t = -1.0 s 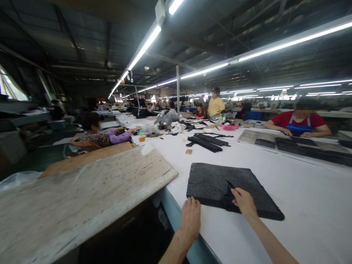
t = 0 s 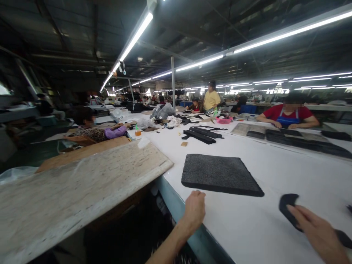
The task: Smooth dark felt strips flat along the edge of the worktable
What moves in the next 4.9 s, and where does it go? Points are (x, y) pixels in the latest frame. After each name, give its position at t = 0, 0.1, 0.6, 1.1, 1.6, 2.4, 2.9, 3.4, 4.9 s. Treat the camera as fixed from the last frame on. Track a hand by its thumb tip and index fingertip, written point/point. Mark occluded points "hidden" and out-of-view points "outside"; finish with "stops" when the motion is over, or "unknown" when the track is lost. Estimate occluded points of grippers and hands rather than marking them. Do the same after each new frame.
long dark felt strip: (300, 222) (285, 226) (251, 220) (253, 220) (252, 220) (250, 218) (254, 222) (239, 218) (197, 240)
left hand: (201, 201)/(206, 202) (214, 202)/(217, 211) (211, 198)/(211, 207) (206, 216)/(213, 206) (203, 207)/(208, 212) (200, 219)/(205, 215) (191, 213)/(201, 213) (195, 213)/(194, 221) (166, 237)/(166, 244)
right hand: (277, 209)/(279, 214) (258, 209)/(258, 214) (222, 221)/(222, 223) (223, 214)/(215, 209) (217, 212)/(215, 213) (221, 216)/(212, 213) (229, 220)/(216, 215) (210, 219)/(202, 215) (218, 230)/(213, 232)

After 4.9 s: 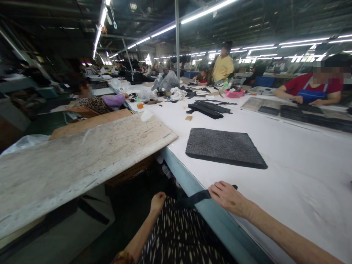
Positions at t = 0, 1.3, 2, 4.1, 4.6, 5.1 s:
long dark felt strip: (197, 197) (200, 197) (198, 196) (270, 192) outside outside
left hand: (170, 194)/(170, 198) (189, 200)/(186, 204) (182, 201)/(179, 206) (192, 185)/(191, 191) (201, 184)/(199, 192) (197, 178)/(202, 180)

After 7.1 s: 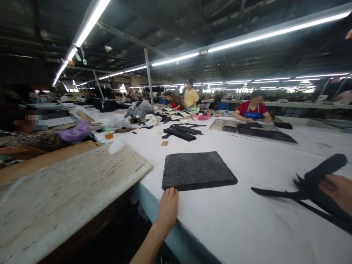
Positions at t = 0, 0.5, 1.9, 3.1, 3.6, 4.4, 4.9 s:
long dark felt strip: (318, 178) (237, 207) (226, 211) (230, 213) (232, 215) (219, 217) (206, 229)
left hand: (169, 200)/(177, 192) (197, 195)/(198, 205) (182, 216)/(185, 219) (185, 227)/(190, 223) (174, 224)/(184, 221) (176, 223)/(176, 231) (166, 233)/(163, 244)
right hand: (314, 168)/(316, 175) (215, 209)/(211, 213) (197, 214)/(195, 216) (201, 218)/(194, 217) (208, 218)/(197, 216) (198, 222)/(192, 222) (216, 224)/(206, 226)

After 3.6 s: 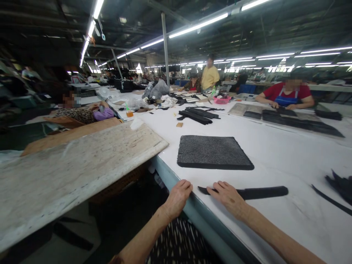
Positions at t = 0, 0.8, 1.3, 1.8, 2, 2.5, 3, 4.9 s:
long dark felt strip: (243, 194) (229, 193) (214, 200) (196, 204) (197, 203) (201, 204) (191, 207) (216, 203)
left hand: (186, 191)/(195, 191) (188, 190)/(188, 196) (179, 196)/(176, 203) (171, 204)/(166, 212) (180, 197)/(181, 202) (198, 200)/(195, 206) (182, 205)/(179, 211) unknown
right hand: (218, 192)/(207, 189) (208, 193)/(202, 192) (225, 198)/(215, 198) (209, 201)/(203, 200) (209, 200)/(204, 200) (219, 199)/(212, 198) (207, 200)/(203, 200) (243, 194)/(250, 202)

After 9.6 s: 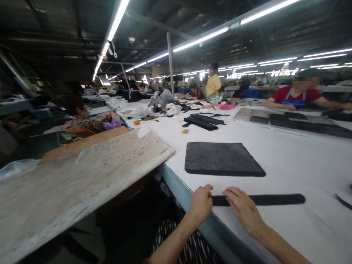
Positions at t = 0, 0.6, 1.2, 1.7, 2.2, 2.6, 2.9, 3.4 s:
long dark felt strip: (253, 200) (249, 199) (249, 199) (250, 201) (243, 202) (241, 206) (235, 209) (231, 208)
left hand: (205, 199)/(212, 189) (203, 193)/(209, 194) (205, 203)/(207, 201) (199, 203)/(204, 200) (197, 197)/(198, 207) (195, 198)/(194, 207) (189, 203)/(188, 211) (187, 204)/(186, 210)
right hand: (228, 196)/(221, 194) (220, 194)/(218, 197) (222, 199)/(218, 199) (223, 200)/(214, 197) (217, 203)/(210, 201) (221, 203)/(215, 203) (231, 207)/(220, 206) (229, 206)/(221, 207)

